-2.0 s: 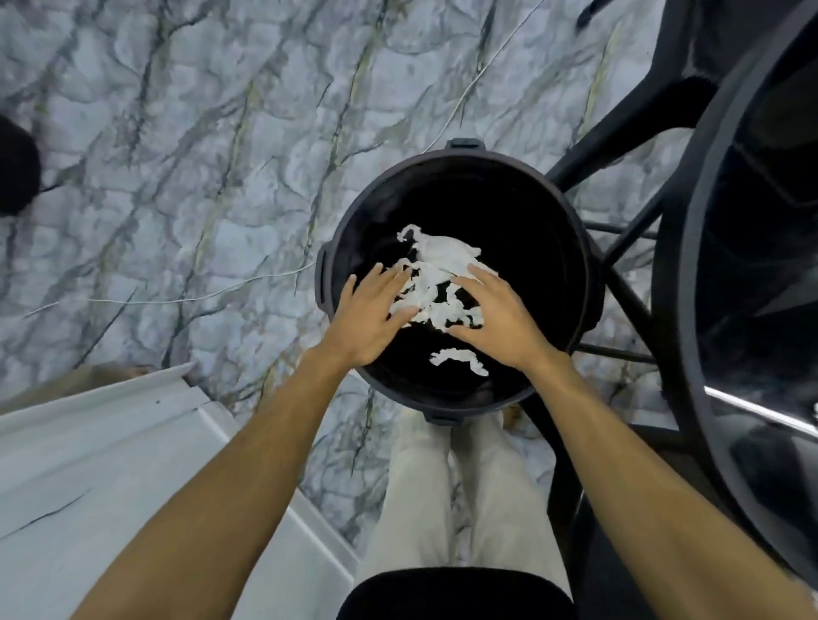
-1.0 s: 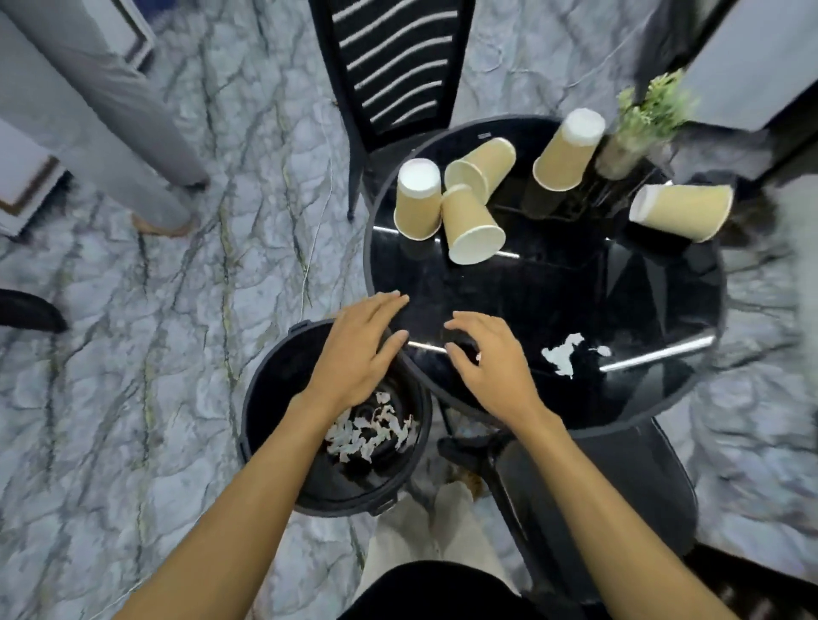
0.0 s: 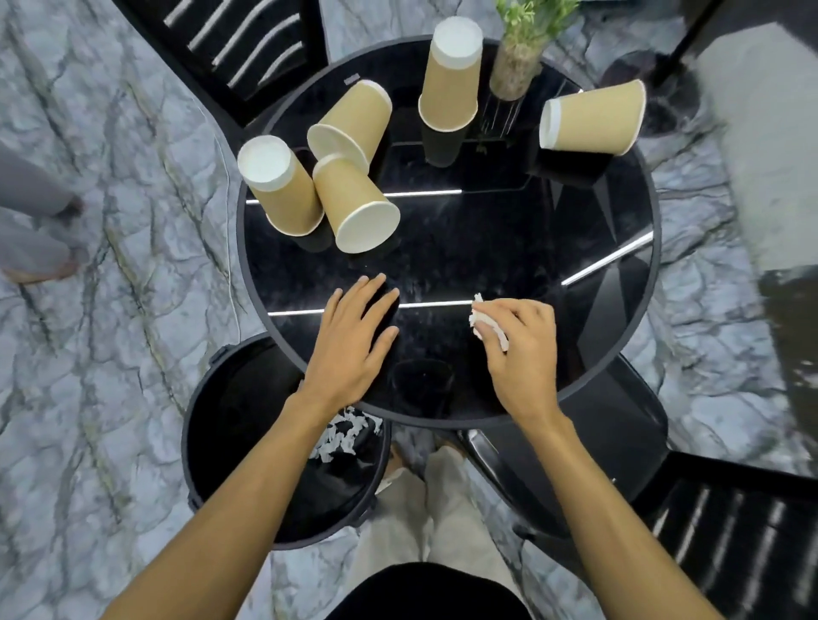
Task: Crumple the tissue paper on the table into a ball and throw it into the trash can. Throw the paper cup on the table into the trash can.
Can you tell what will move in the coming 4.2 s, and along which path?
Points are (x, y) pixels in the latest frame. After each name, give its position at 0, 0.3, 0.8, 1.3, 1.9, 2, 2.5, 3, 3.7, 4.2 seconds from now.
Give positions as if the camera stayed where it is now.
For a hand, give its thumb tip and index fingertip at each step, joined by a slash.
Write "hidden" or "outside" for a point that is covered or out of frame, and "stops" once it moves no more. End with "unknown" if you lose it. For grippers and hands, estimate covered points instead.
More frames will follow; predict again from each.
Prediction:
small white tissue scraps: (487, 322) (495, 322) (536, 313) (521, 316) (329, 366) (283, 392) (287, 455) hidden hidden hidden
left hand: (392, 324)/(393, 290) (426, 317)/(428, 286) (444, 309)/(444, 277) (443, 314)/(443, 279) (241, 426)/(225, 391) (204, 462)/(186, 431) (230, 521)/(218, 500) (171, 480)/(159, 448) (351, 319)/(329, 275) (395, 218)/(374, 186)
right hand: (483, 319)/(475, 305) (494, 338)/(487, 321) (535, 323)/(534, 300) (527, 326)/(514, 315) (327, 373)/(311, 370) (281, 401)/(265, 398) (278, 470)/(272, 450) (223, 449)/(217, 437) (442, 335)/(432, 323) (445, 240)/(437, 215)

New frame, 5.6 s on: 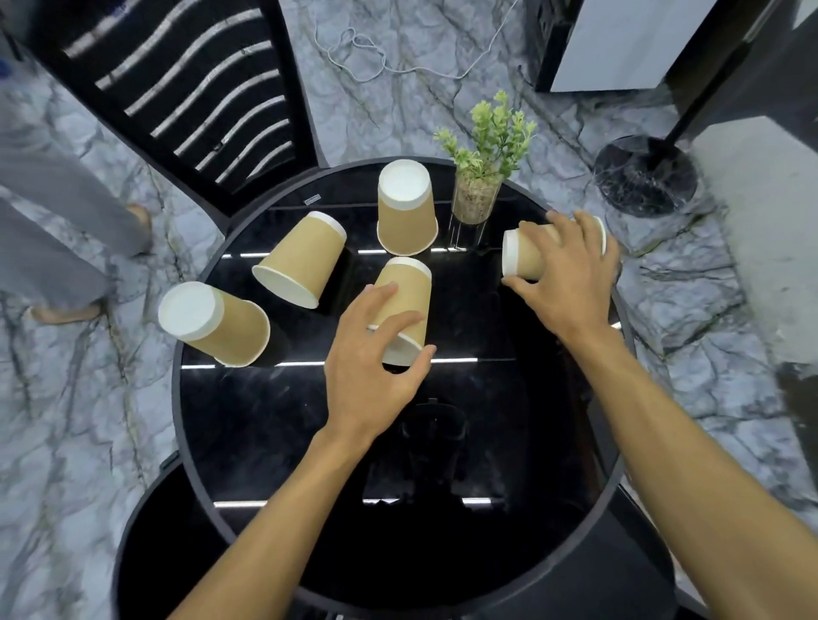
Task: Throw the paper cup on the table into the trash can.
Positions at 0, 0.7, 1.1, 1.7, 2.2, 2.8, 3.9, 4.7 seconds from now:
brown paper cup: (401, 309) (339, 344) (177, 473) (198, 544) (313, 532) stops
brown paper cup: (550, 249) (432, 367) outside outside outside stops
brown paper cup: (302, 258) (302, 258) (302, 258) (302, 258) (302, 258) (302, 258) (302, 258) (326, 267)
brown paper cup: (405, 207) (405, 207) (405, 207) (405, 207) (405, 207) (405, 207) (405, 207) (404, 224)
left hand: (431, 347)/(422, 319) (358, 434)/(338, 398) outside outside outside outside/(64, 579) (323, 296)/(307, 256) (335, 272)/(321, 230)
right hand: (506, 282)/(525, 228) (403, 378)/(436, 295) (105, 619)/(139, 488) outside/(112, 547) (218, 608)/(221, 564) (73, 608)/(80, 549) (375, 288)/(387, 248) (383, 225)/(383, 180)

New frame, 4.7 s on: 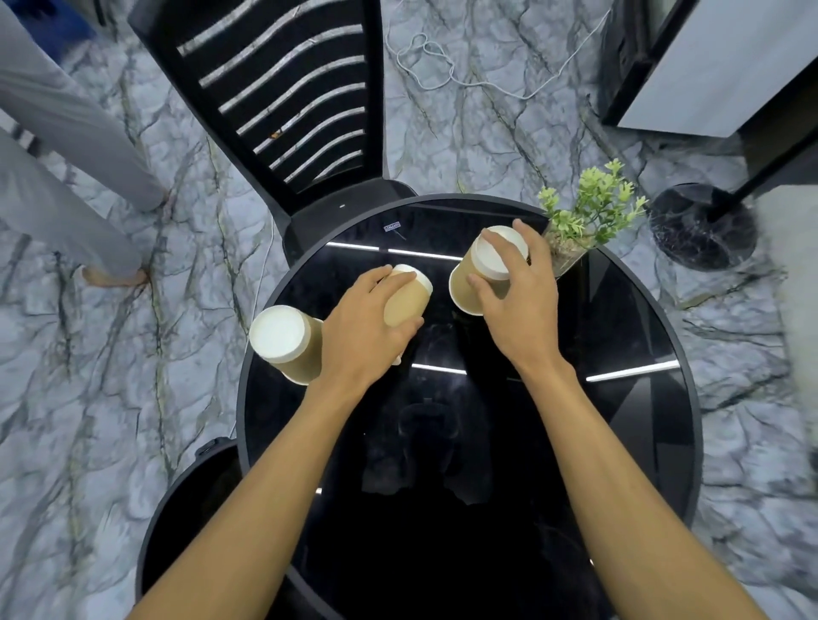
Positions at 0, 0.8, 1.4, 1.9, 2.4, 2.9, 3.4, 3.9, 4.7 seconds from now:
brown paper cup: (401, 300) (230, 502) (229, 562) (304, 509) stops
brown paper cup: (486, 271) (271, 514) (215, 552) (216, 567) hidden hidden hidden hidden hidden
brown paper cup: (288, 344) (288, 344) (288, 344) (288, 344) (288, 344) (288, 344) (290, 345) (265, 393) (209, 553)
left hand: (418, 314)/(409, 270) (218, 577)/(194, 517) (209, 608)/(183, 569) (188, 613)/(171, 579) (187, 545)/(163, 496) (273, 449)/(255, 407) (291, 436)/(276, 398) (250, 463)/(237, 424) outside
right hand: (474, 277)/(482, 233) (253, 535)/(237, 474) (215, 572)/(207, 515) (216, 591)/(213, 545) (207, 539)/(206, 493) (269, 393)/(279, 336) (270, 367)/(272, 313) (246, 413)/(247, 355) (209, 580)/(205, 529)

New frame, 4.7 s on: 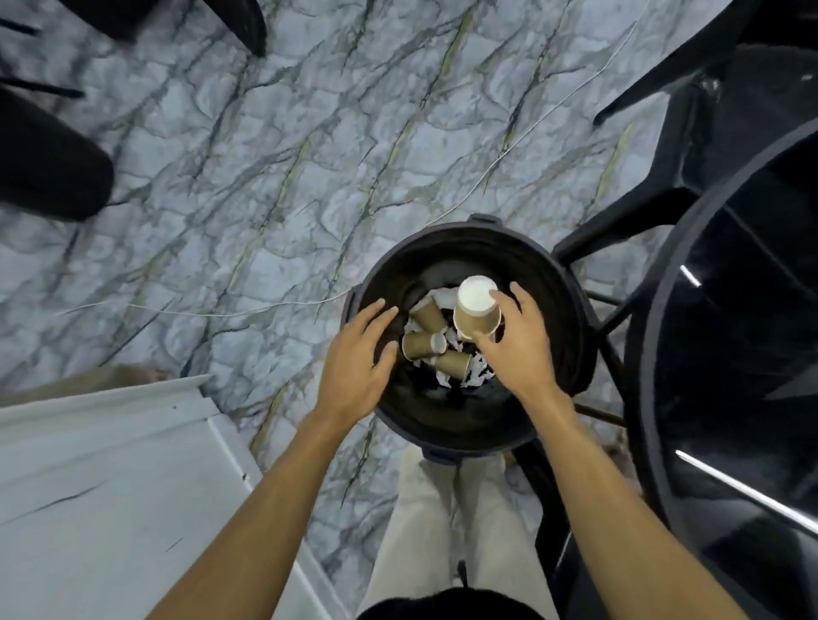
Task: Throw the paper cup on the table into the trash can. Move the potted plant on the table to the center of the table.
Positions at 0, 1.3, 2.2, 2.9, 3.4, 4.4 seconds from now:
brown paper cup: (477, 308) (599, 433) hidden hidden hidden hidden
left hand: (392, 339)/(392, 307) outside outside outside outside outside
right hand: (474, 329)/(494, 288) outside outside outside outside outside

